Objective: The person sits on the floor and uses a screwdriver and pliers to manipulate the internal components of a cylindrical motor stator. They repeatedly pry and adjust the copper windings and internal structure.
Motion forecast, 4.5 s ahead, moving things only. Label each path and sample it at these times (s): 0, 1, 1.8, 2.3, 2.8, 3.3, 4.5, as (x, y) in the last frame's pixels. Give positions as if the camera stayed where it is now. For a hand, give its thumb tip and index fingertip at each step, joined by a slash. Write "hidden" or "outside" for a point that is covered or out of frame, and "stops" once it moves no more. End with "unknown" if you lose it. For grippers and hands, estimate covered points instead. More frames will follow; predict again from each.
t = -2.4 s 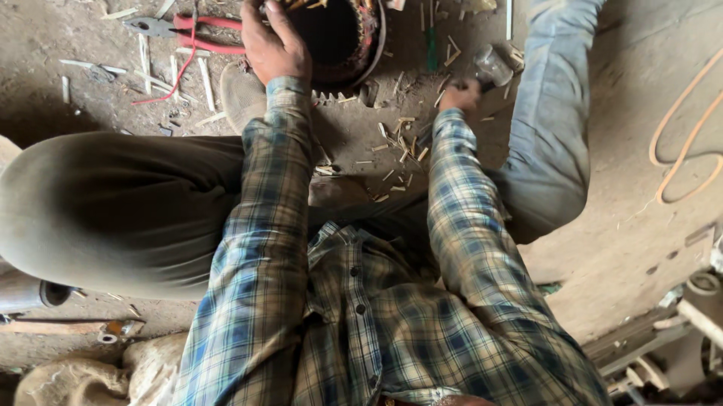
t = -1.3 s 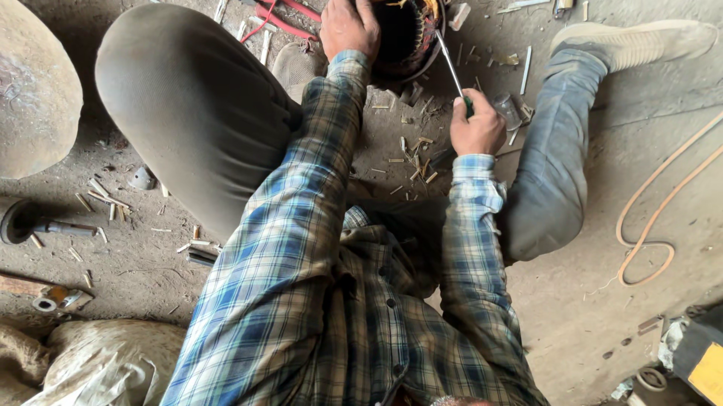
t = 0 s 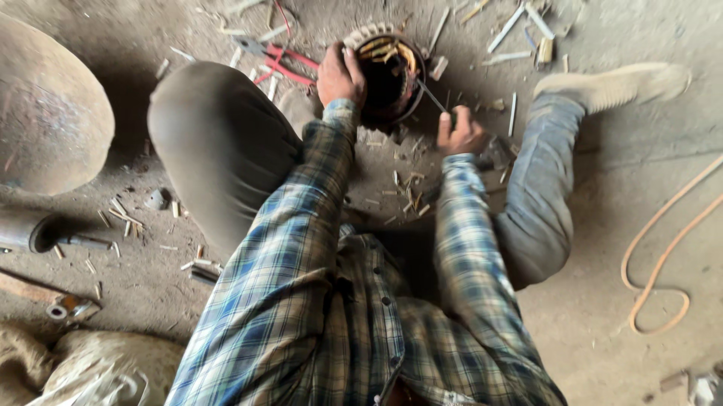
green-handled screwdriver: (438, 105) (433, 105) (415, 110) (431, 95) (429, 95) (408, 95) (459, 113)
cylindrical motor stator: (384, 77) (381, 80) (388, 73) (391, 63) (400, 63) (395, 65) hidden
left hand: (350, 49)/(342, 41) (347, 57)/(339, 49) (409, 76)/(424, 61) (400, 65)/(405, 48) (421, 63)/(420, 48) (412, 72)/(413, 59) unknown
right hand: (445, 113)/(453, 109) (440, 112)/(448, 114) (422, 122)/(430, 126) (445, 113)/(449, 112) (442, 105)/(443, 106) (416, 100)/(417, 101) (458, 139)/(461, 138)

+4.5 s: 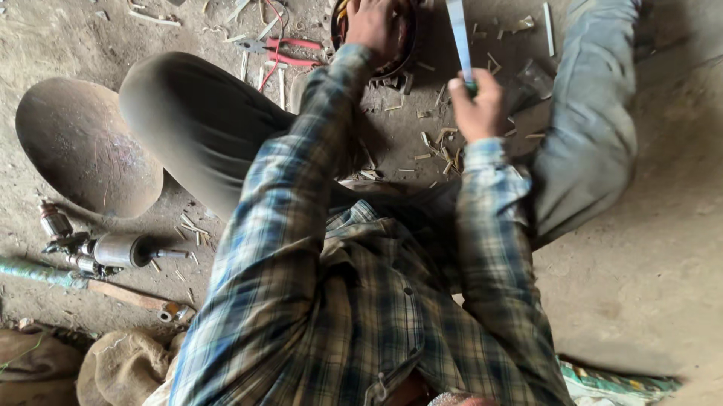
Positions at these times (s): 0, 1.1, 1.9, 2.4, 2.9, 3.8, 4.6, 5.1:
green-handled screwdriver: (463, 54) (431, 73) (421, 65) (409, 36) (465, 53) (457, 71) (426, 86) (423, 90)
cylindrical motor stator: hidden (377, 39) (373, 31) (348, 36) (358, 45) (358, 45) (367, 47) (370, 45)
right hand: (458, 79)/(464, 78) (439, 89)/(440, 84) (426, 77)/(434, 81) (406, 54)/(406, 64) (453, 71)/(459, 82) (453, 83)/(450, 94) (429, 104)/(438, 100) (427, 111)/(434, 98)

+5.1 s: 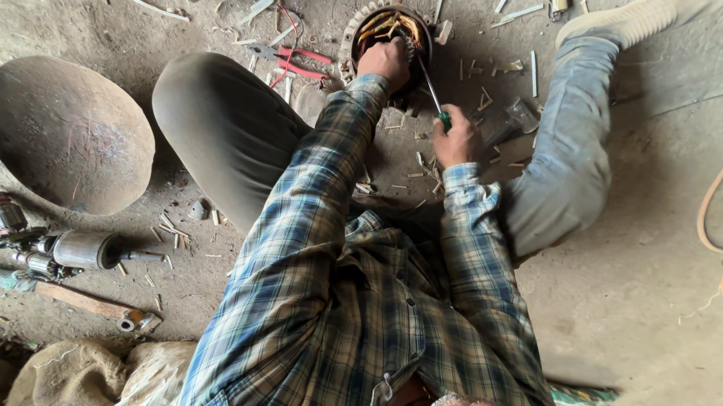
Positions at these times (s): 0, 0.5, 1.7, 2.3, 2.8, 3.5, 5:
green-handled screwdriver: (435, 98) (427, 82) (429, 79) (426, 86) (477, 73) (427, 111) (433, 146)
red-handled pliers: (284, 58) (284, 58) (284, 58) (284, 58) (284, 58) (279, 61) (420, 60)
left hand: (402, 49)/(399, 53) (403, 55)/(399, 55) (403, 65)/(400, 64) (402, 60)/(398, 60) (349, 6)/(342, 2) (314, 76)/(313, 54) (403, 66)/(403, 36)
right hand: (437, 118)/(445, 106) (429, 107)/(433, 94) (430, 98)/(435, 86) (430, 109)/(434, 96) (470, 101)/(473, 94) (424, 111)/(436, 94) (477, 94)/(421, 97)

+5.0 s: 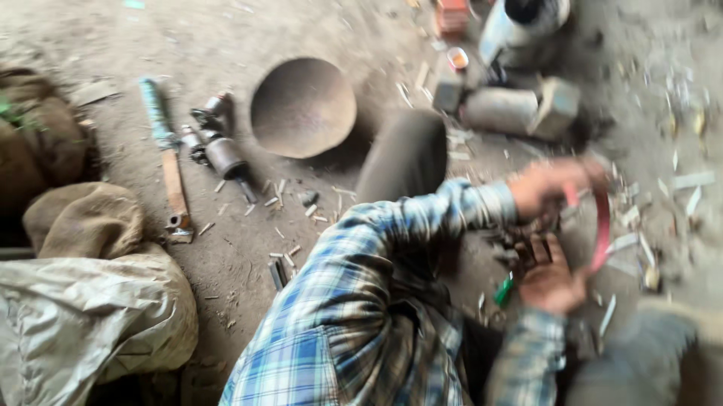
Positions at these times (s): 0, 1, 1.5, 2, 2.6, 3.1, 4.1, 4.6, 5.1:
red-handled pliers: (592, 203) (576, 275) (540, 280) (532, 267) (543, 256) (539, 260) (586, 309) (574, 307) (570, 312)
cylindrical motor stator: (523, 207) (523, 207) (510, 224) (513, 230) (516, 224) (518, 221) (525, 208) (512, 214) (515, 213)
left hand: (572, 200)/(591, 184) (586, 264)/(601, 263) (528, 214)/(526, 212) (527, 234)/(523, 235) (525, 243)/(529, 237) (527, 239)/(528, 236) (523, 180)/(518, 180) (498, 190)/(489, 174) (495, 191)/(492, 178)
right hand: (597, 262)/(550, 235) (557, 306)/(547, 284) (523, 302)/(524, 293) (518, 289)/(520, 272) (542, 275)/(537, 270) (537, 282)/(535, 281) (580, 298)/(584, 298) (534, 291)/(543, 297) (491, 291)/(504, 302)

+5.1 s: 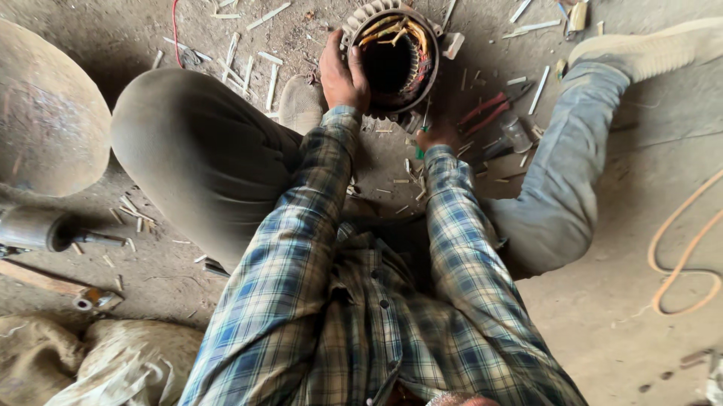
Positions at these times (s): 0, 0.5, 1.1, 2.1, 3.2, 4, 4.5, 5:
green-handled screwdriver: (424, 129) (447, 122) (416, 144) (429, 120) (443, 159) (430, 132) (447, 103) (448, 128)
left hand: (351, 49)/(336, 30) (359, 49)/(342, 30) (362, 37)/(354, 31) (359, 50)/(348, 26) (396, 71)/(405, 51) (397, 73)/(404, 61) (403, 78)/(409, 57) (424, 99)/(426, 64)
right hand: (419, 131)/(436, 128) (452, 128)/(458, 121) (446, 138)/(448, 127) (422, 125)/(439, 112) (444, 147)/(451, 135) (421, 137)/(429, 127) (436, 121)/(448, 107) (438, 126)/(447, 121)

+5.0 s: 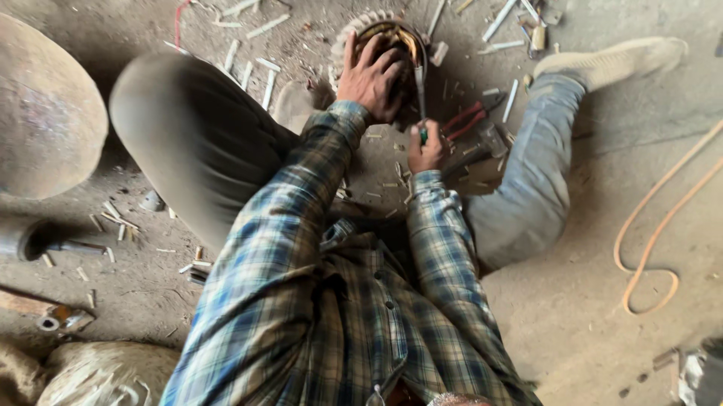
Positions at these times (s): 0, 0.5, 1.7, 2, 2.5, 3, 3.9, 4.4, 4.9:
green-handled screwdriver: (423, 109) (442, 130) (419, 133) (413, 129) (416, 117) (423, 124) (420, 124) (428, 131) (425, 131)
cylindrical motor stator: (383, 63) (382, 79) (386, 78) (387, 71) (386, 65) (387, 69) (386, 74) (395, 81) (393, 83)
left hand: (401, 96)/(403, 66) (395, 102)/(407, 86) (381, 93)/(382, 85) (382, 91)/(384, 77) (383, 89)/(383, 75) (388, 82)/(387, 70) (371, 95)/(368, 53) (344, 70)/(340, 62) (346, 74)/(344, 67)
right hand: (416, 125)/(423, 121) (437, 156)/(444, 146) (423, 147)/(420, 148) (412, 147)/(415, 149) (415, 147)/(421, 139) (431, 144)/(430, 139) (423, 147)/(425, 138) (436, 151)/(434, 145) (432, 150)/(431, 146)

